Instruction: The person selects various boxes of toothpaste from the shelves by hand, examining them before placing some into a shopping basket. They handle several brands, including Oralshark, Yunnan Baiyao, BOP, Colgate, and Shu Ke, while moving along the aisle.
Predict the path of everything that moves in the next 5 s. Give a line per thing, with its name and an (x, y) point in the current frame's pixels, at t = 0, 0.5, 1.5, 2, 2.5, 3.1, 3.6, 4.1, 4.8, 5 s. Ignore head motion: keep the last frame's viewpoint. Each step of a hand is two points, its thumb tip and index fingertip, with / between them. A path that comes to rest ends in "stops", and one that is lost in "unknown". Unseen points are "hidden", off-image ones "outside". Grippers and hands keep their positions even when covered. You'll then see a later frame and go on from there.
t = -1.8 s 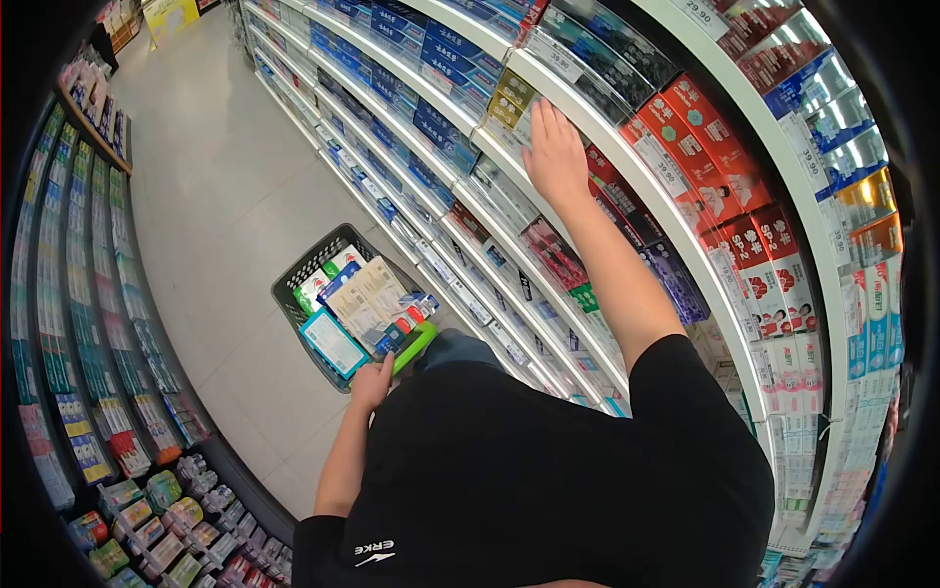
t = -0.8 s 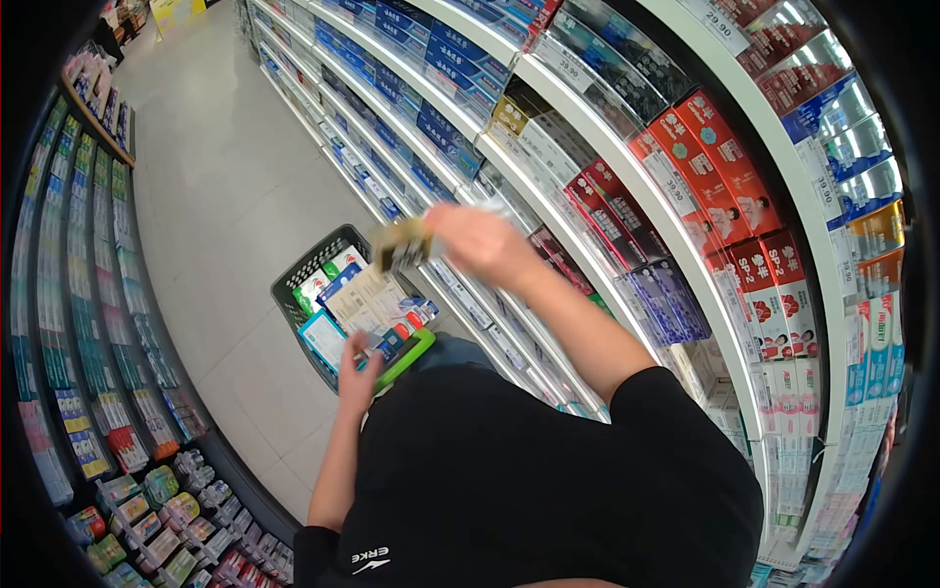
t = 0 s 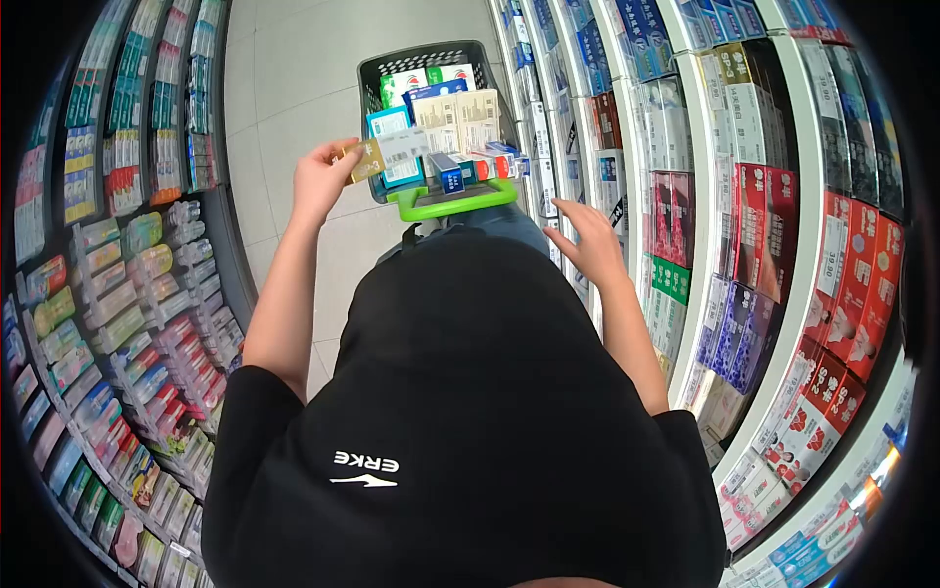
gold and white toothpaste box: (386, 153) (416, 169) (429, 180) stops
red toothpaste box: (773, 228) (773, 228) (773, 228) (774, 216) (753, 209) (490, 193) (385, 166) (413, 175) (410, 184) (410, 184)
left hand: (359, 153)/(357, 144) (430, 174)/(407, 166) (475, 200)/(451, 207) (473, 201)/(447, 205) (474, 202)/(453, 204) (457, 169)/(464, 161) (392, 163)/(377, 155) (425, 186)/(407, 170) (475, 189)/(457, 197) (473, 188)/(455, 199)
right hand: (550, 229)/(558, 202) (569, 252)/(573, 241) (701, 271)/(728, 259) (757, 257)/(792, 252) (758, 260)/(778, 246) (571, 231)/(583, 199) (582, 283)/(588, 266) (610, 295)/(618, 281) (732, 344)/(758, 348) (735, 348)/(763, 347)

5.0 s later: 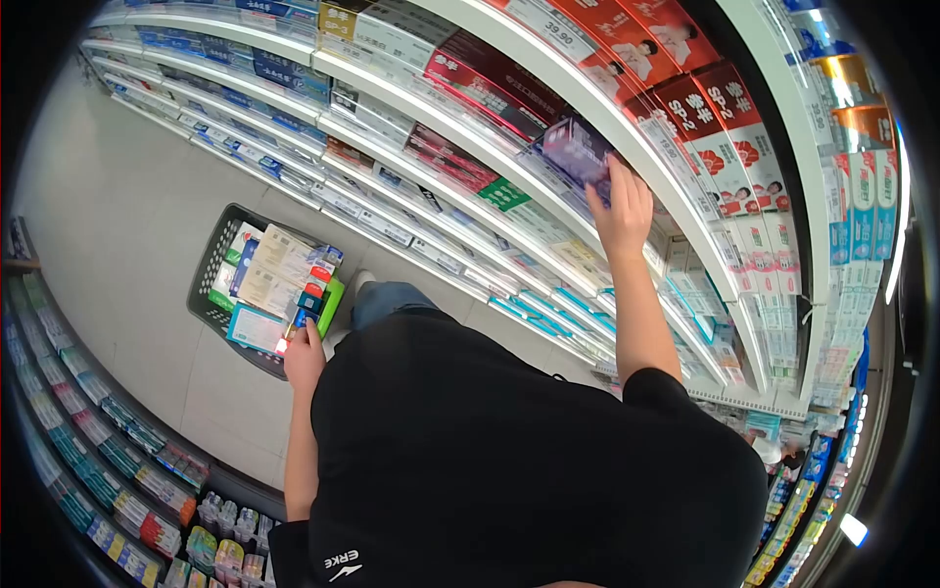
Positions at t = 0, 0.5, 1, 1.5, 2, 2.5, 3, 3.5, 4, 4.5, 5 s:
dark shopping basket with green handle: (264, 288) (262, 291) (262, 291) (262, 291) (257, 294) (262, 295) (286, 296) (313, 305) (319, 326) (358, 340) (409, 358)
purple toothpaste box: (585, 159) (355, 302) (253, 337) (285, 345) (303, 374) stops
left hand: (308, 320)/(312, 335) (295, 307)/(320, 292) (237, 367)/(220, 363) (283, 346)/(277, 353) (319, 340)/(316, 349) (335, 353)/(321, 362) (361, 373)/(342, 371) (393, 389)/(372, 377) (408, 386)/(389, 378) (447, 411)/(425, 406) (493, 433)/(479, 422)
right hand: (590, 185)/(607, 157) (382, 308)/(348, 280) (352, 293)/(329, 273) (371, 306)/(353, 291) (341, 319)/(332, 308) (356, 324)/(339, 315) (392, 334)/(361, 327) (418, 342)/(391, 334) (419, 342)/(401, 336) (469, 376)/(448, 368) (516, 410)/(497, 402)

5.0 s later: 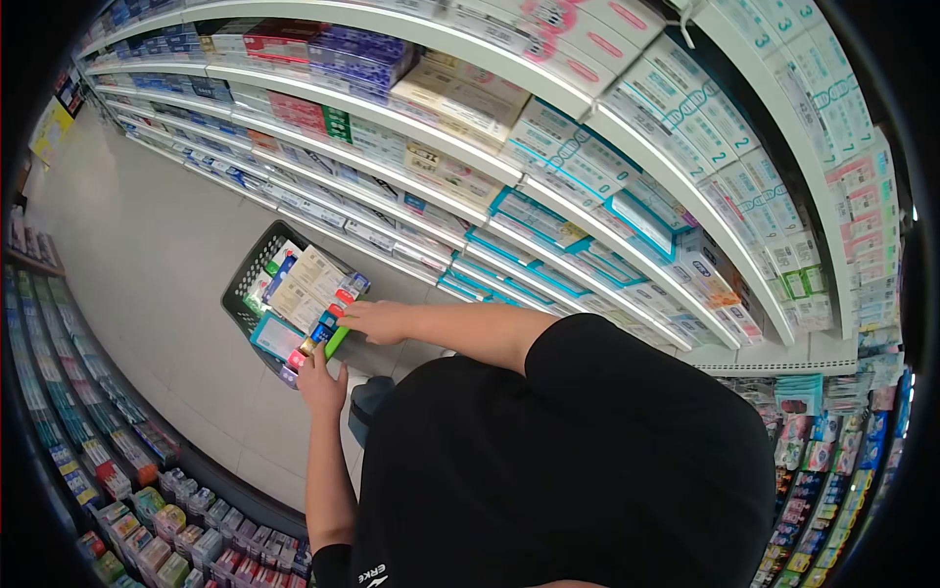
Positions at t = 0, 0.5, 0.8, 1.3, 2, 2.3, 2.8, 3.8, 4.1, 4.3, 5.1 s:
dark shopping basket with green handle: (294, 300) (340, 323) (367, 339) (405, 361) (402, 375) (400, 378) (399, 376) (400, 353) stops
teal and white toothpaste box: (573, 150) (573, 150) (573, 150) (573, 150) (574, 131) (581, 143) (443, 323) (433, 323) stops
left hand: (343, 367)/(321, 346) (395, 381)/(372, 382) (421, 381)/(415, 394) (479, 387)/(471, 402) (483, 394)/(472, 410) (484, 394)/(474, 409) (482, 392)/(471, 408) (467, 397)/(457, 413) (470, 397)/(456, 408) (464, 396)/(452, 407) (474, 397)/(463, 410)
right hand: (370, 341)/(340, 323) (426, 370)/(393, 358) (458, 372)/(428, 366) (610, 226)/(622, 208) (607, 186)/(626, 163) (611, 194)/(626, 181) (480, 331)/(465, 324) (531, 323)/(533, 300) (568, 319)/(577, 321) (620, 309)/(627, 314) (698, 281)/(719, 264)

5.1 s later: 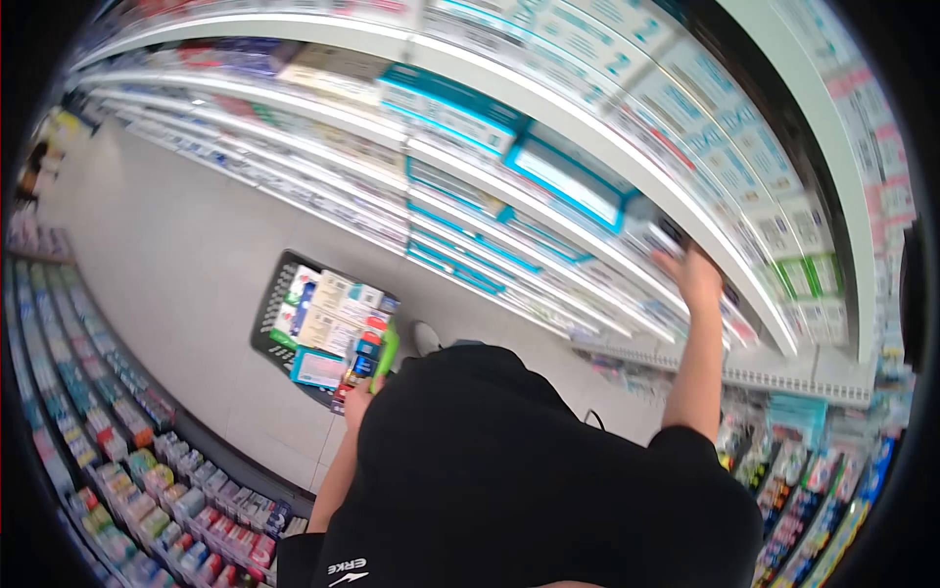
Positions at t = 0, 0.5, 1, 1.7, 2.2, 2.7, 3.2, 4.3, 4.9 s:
dark shopping basket with green handle: (323, 326) (308, 333) (267, 378) (267, 378) (267, 378) (267, 378) (283, 383) (289, 398) (313, 449)
orange and white toothpaste box: (670, 244) (564, 286) (359, 376) (390, 388) (385, 369) (356, 291) (360, 300) (420, 355) (420, 355)
left hand: (381, 376)/(375, 388) (379, 373)/(355, 355) (352, 396)/(307, 369) (288, 433)/(306, 420) (287, 413)/(294, 400) (329, 382)/(317, 383) (378, 390)/(369, 390) (384, 397)/(375, 396) (387, 435)/(379, 431)
right hand: (658, 258)/(691, 239) (558, 312)/(553, 275) (373, 409)/(331, 370) (409, 278)/(356, 345) (397, 291)/(372, 310) (369, 297)/(366, 280) (351, 320)/(350, 302) (377, 391)/(390, 370) (404, 419)/(405, 402)

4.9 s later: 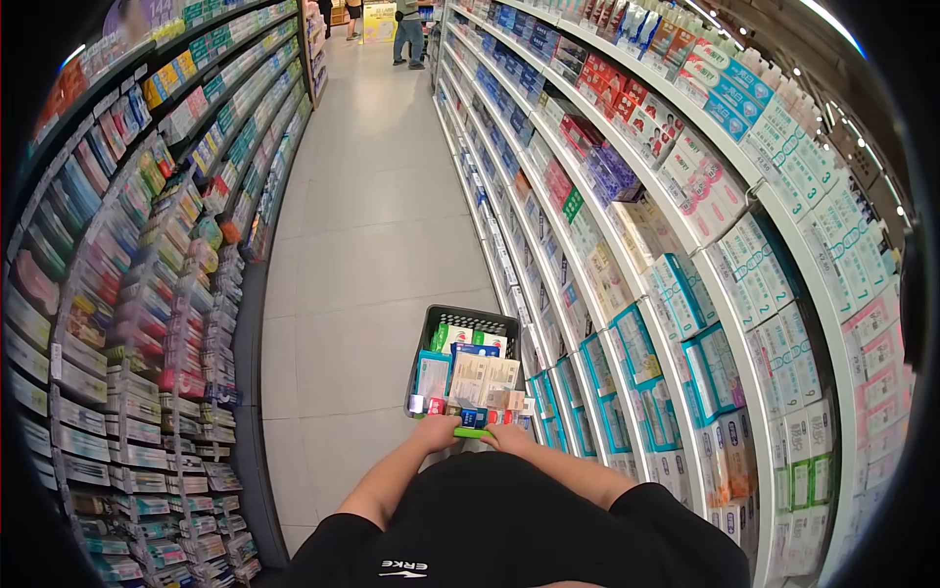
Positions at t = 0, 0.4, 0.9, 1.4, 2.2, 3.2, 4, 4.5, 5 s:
dark shopping basket with green handle: (467, 369) (457, 392) (466, 428) (490, 466) (507, 521) (497, 518) (488, 512) (488, 512) (474, 509)
pink and white toothpaste box: (730, 526) (730, 526) (730, 526) (730, 526) (730, 526) (740, 521) outside (540, 571) (512, 524)
left hand: (457, 438)/(454, 430) (458, 464)/(443, 446) (465, 497)/(462, 483) (464, 518)/(462, 502) (502, 562)/(476, 570) (505, 577)/(488, 582) outside/(517, 583) (469, 571)/(457, 546) outside/(483, 580)
right hand: (480, 440)/(488, 434) (483, 463)/(480, 454) (494, 493)/(487, 482) (499, 519)/(495, 504) (536, 576)/(534, 558) (729, 550)/(753, 537) outside outside/(584, 574) (512, 540)/(526, 530)

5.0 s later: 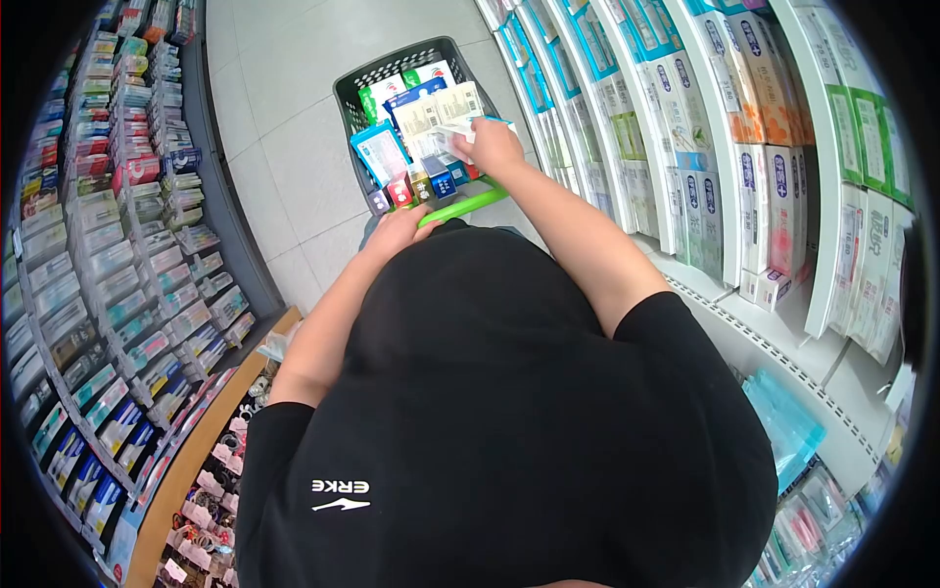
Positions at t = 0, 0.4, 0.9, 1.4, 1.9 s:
dark shopping basket with green handle: (416, 126) (418, 127) (419, 129) (407, 100) (415, 71)
left hand: (439, 224)/(429, 216) (440, 224)/(429, 217) (361, 224)/(349, 215) (349, 362)/(348, 361) (329, 369)/(335, 371)
right hand: (456, 143)/(477, 134) (458, 227)/(457, 211) (462, 206)/(464, 207) (430, 171)/(436, 168) (406, 102)/(421, 100)

